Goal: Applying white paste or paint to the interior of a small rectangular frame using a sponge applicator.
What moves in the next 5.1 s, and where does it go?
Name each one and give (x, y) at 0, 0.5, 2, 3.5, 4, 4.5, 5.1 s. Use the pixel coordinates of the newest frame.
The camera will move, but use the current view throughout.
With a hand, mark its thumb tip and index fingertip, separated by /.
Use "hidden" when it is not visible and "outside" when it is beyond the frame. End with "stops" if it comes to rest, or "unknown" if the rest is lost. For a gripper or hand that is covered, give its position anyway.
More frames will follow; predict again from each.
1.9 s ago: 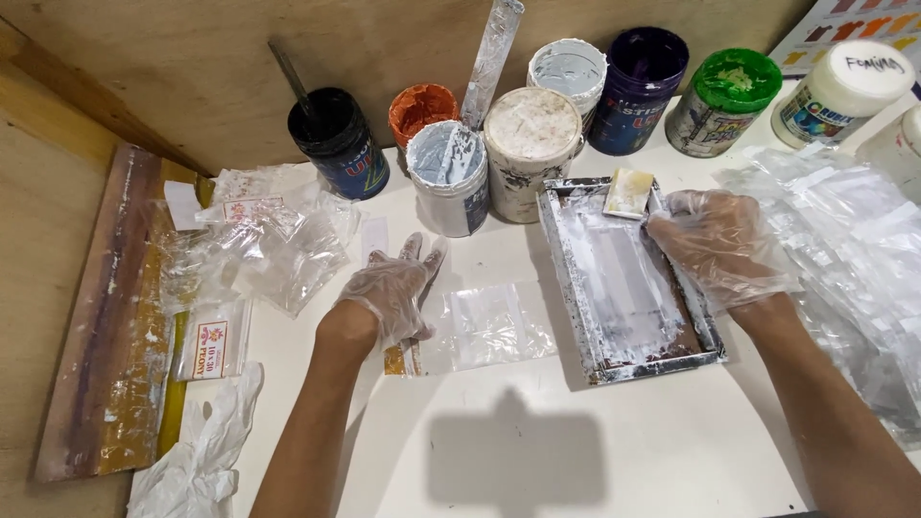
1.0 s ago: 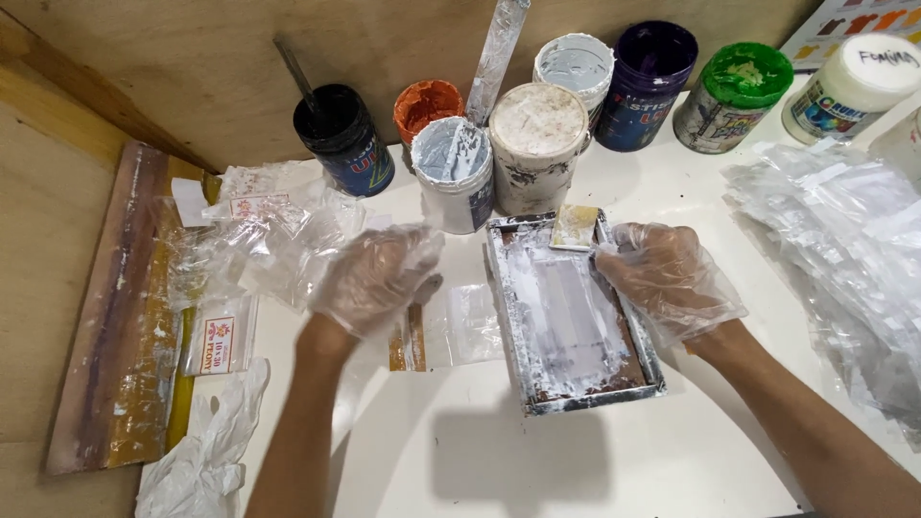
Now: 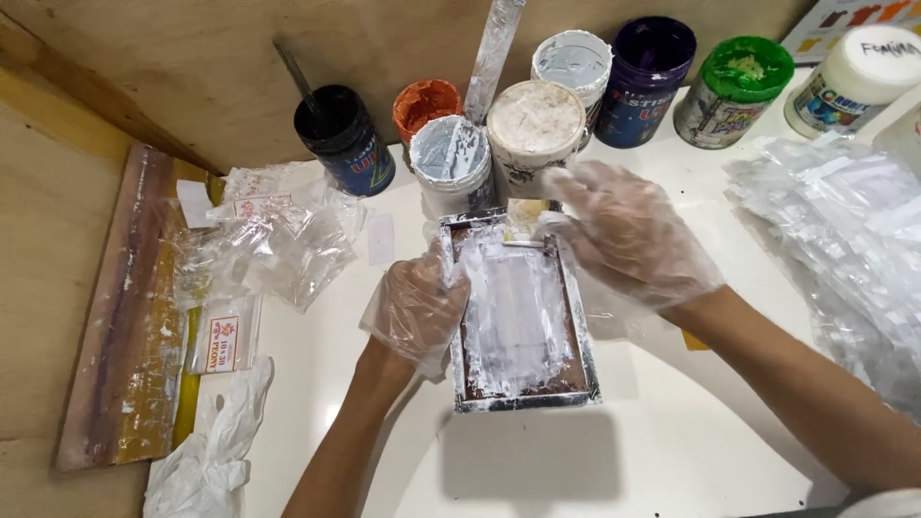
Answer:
small rectangular screen-printing frame: (517, 308) (469, 307) (523, 324) (520, 324) (531, 326) (530, 324) (618, 284)
small yellowish sponge applicator: (527, 220) (520, 201) (548, 247) (536, 354) (545, 235) (543, 249) (636, 204)
left hand: (476, 284)/(455, 279) (422, 271)/(410, 266) (407, 296)/(420, 306) (420, 298)/(447, 259) (493, 282)/(446, 301) (449, 320)/(431, 253) (426, 322)/(440, 262)
right hand: (551, 221)/(547, 195) (527, 204)/(532, 187) (562, 242)/(554, 253) (548, 351)/(549, 370) (538, 240)/(545, 234) (540, 271)/(568, 238) (650, 236)/(664, 239)

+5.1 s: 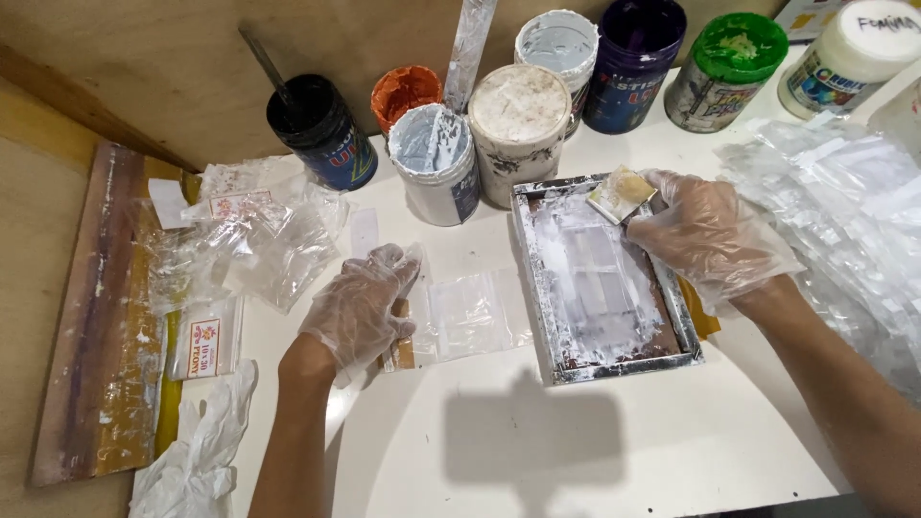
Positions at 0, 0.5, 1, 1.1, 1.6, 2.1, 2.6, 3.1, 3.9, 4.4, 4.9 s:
small rectangular screen-printing frame: (604, 278) (613, 277) (602, 287) (589, 290) (564, 300) stops
small yellowish sponge applicator: (622, 194) (625, 194) (612, 202) (599, 209) (576, 222) (573, 224) (578, 229) (542, 233) (549, 257) (542, 246) (555, 280)
clear plastic zip bag: (449, 318) (447, 318) (494, 322) (494, 322) (494, 322) (494, 322) (494, 322) hidden hidden hidden hidden
left hand: (408, 321)/(422, 258) (384, 302)/(401, 258) (462, 283)/(463, 247) (518, 242)/(486, 225) (503, 268)/(488, 247) (502, 267)/(480, 254) (522, 300)/(482, 226) (523, 339)/(504, 228) (522, 343)/(501, 232) (529, 336)/(501, 226) (531, 348)/(494, 224)
right hand: (636, 228)/(651, 230) (641, 226)/(644, 215) (620, 237)/(630, 198) (599, 245)/(616, 207) (581, 247)/(606, 222) (587, 258)/(607, 231) (588, 225)/(593, 204) (538, 242)/(540, 241) (562, 243)/(548, 257) (567, 265)/(533, 258) (571, 275)/(559, 290)

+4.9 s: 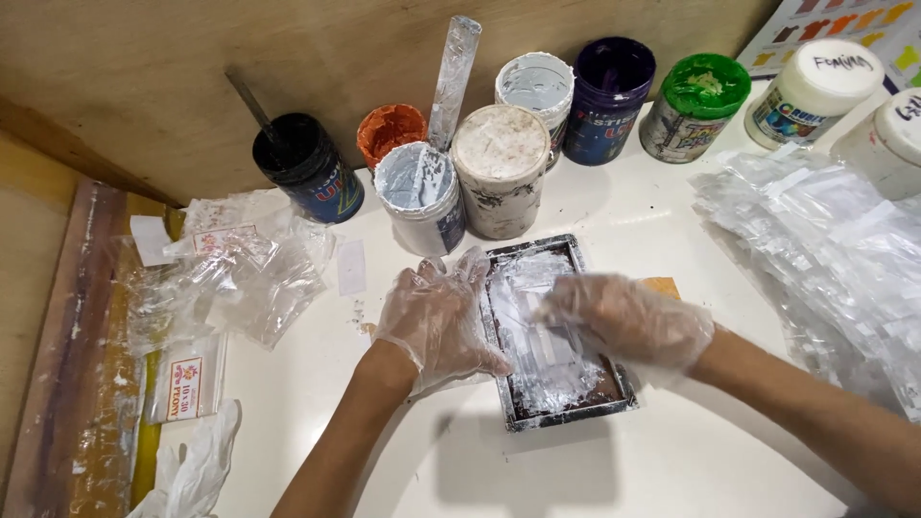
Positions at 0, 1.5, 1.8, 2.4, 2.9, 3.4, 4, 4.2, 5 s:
small yellowish sponge applicator: (541, 309) (565, 384) (568, 308) (569, 331) (547, 285) (531, 304) (560, 379) (562, 375) (544, 355)
left hand: (519, 380)/(479, 255) (515, 373)/(486, 258) (535, 339)/(483, 257) (523, 375)/(488, 263) (510, 385)/(482, 260) (517, 377)/(483, 264) stops
right hand: (557, 304)/(546, 319) (580, 377)/(561, 372) (583, 298)/(582, 307) (597, 342)/(593, 344) (567, 286)/(556, 286) (538, 312)/(536, 319) (587, 380)/(584, 379) (591, 379)/(572, 377) (570, 361)/(553, 328)

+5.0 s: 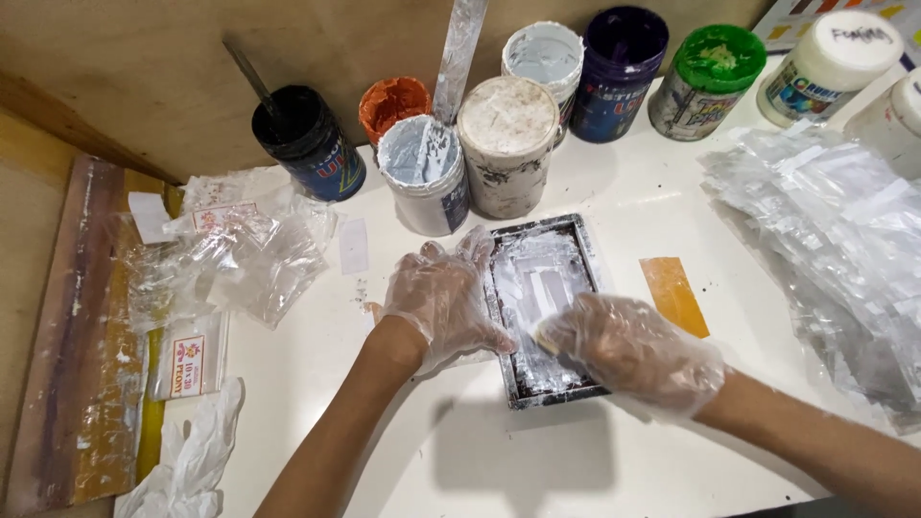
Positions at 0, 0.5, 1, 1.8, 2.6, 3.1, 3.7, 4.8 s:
small rectangular screen-printing frame: (551, 311) (555, 317) (556, 315) (552, 313) (634, 267) (654, 266) (598, 410) (543, 442)
small yellowish sponge applicator: (547, 335) (565, 339) (548, 226) (554, 227) (616, 175) (637, 164) (499, 319) (440, 437)
clear plastic zip bag: hidden hidden (446, 357) (456, 336) (460, 327) (459, 328) (427, 338) hidden
left hand: (520, 355)/(486, 238) (519, 355)/(486, 238) (518, 339)/(467, 302) (464, 343)/(443, 288) (468, 346)/(447, 263) (458, 340)/(460, 251) (440, 307)/(427, 242) (515, 304)/(510, 307)
right hand: (573, 340)/(556, 308) (575, 347)/(547, 349) (561, 234)/(555, 220) (571, 237)/(590, 249) (629, 194)/(654, 211) (656, 184)/(663, 187) (540, 340)/(507, 313) (514, 162)/(485, 168)

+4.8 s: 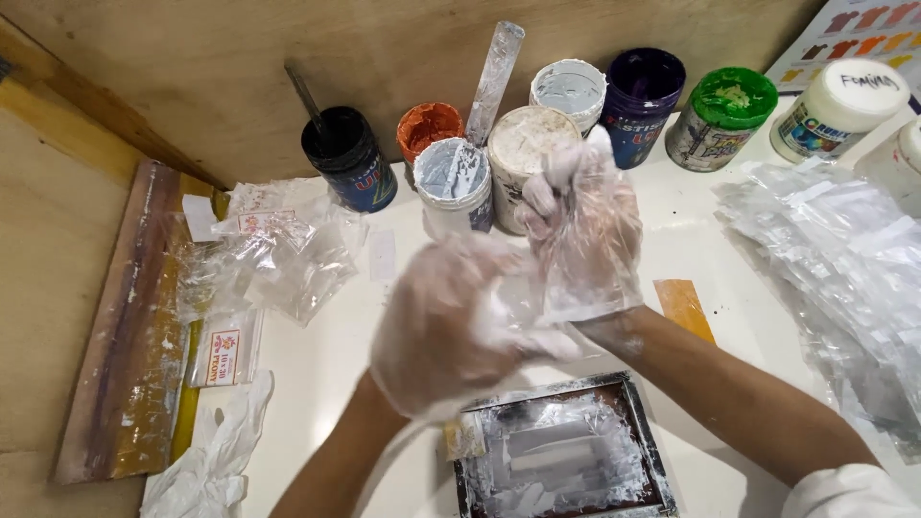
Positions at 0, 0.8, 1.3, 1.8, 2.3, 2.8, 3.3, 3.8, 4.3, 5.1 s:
clear plastic zip bag: hidden (485, 348) (470, 336) (475, 312) (530, 287) (534, 317) (564, 293) (736, 291) outside outside
clear plastic zip bag: hidden (553, 329) (529, 317) (516, 266) (551, 229) (590, 213) (608, 196) (724, 94) outside (840, 184)
left hand: (548, 307)/(543, 310) (498, 335)/(482, 299) (470, 318)/(458, 323) (483, 274)/(483, 256) (522, 250)/(508, 261) (530, 272)/(504, 291) (549, 346)/(562, 257) (723, 275)/(704, 269) outside outside
right hand: (551, 186)/(526, 190) (531, 264)/(500, 252) (523, 303)/(525, 276) (678, 315)/(667, 317) (561, 278)/(540, 239) (580, 224)/(580, 189) (621, 175)/(629, 167) (738, 133)/(714, 66) (915, 82)/(914, 104) (857, 149)/(866, 142)

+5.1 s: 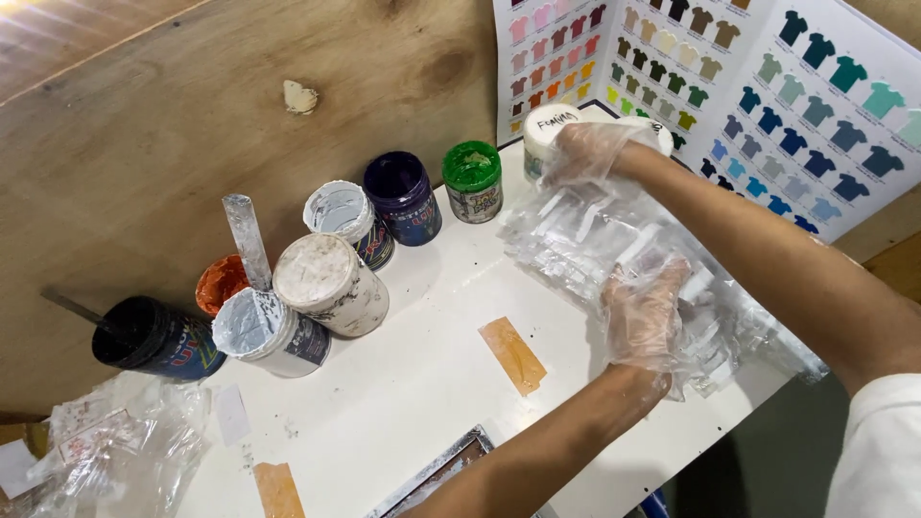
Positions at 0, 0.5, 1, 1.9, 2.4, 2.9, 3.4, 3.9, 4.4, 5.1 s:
clear plastic zip bag: (558, 206) (548, 211) (547, 218) (585, 208) (588, 216) hidden hidden hidden hidden hidden
clear plastic zip bag: hidden hidden hidden hidden hidden hidden hidden (142, 421) (128, 458) (149, 456)
left hand: (683, 267)/(642, 267) (703, 277)/(696, 286) (750, 315)/(761, 356) (572, 236)/(563, 204) (557, 233)/(550, 214) (513, 258)/(507, 229) (374, 340)/(369, 349) (143, 423)/(135, 438) (95, 514)/outside (112, 485)/(65, 495)
right hand: (545, 186)/(555, 174) (532, 191)/(564, 166) (537, 193)/(575, 170) (546, 170)/(573, 175) (601, 159)/(612, 176) (498, 132)/(502, 116) (346, 216)/(357, 266) (160, 405)/(146, 383) (179, 459)/(169, 450) (182, 442)/(182, 432)

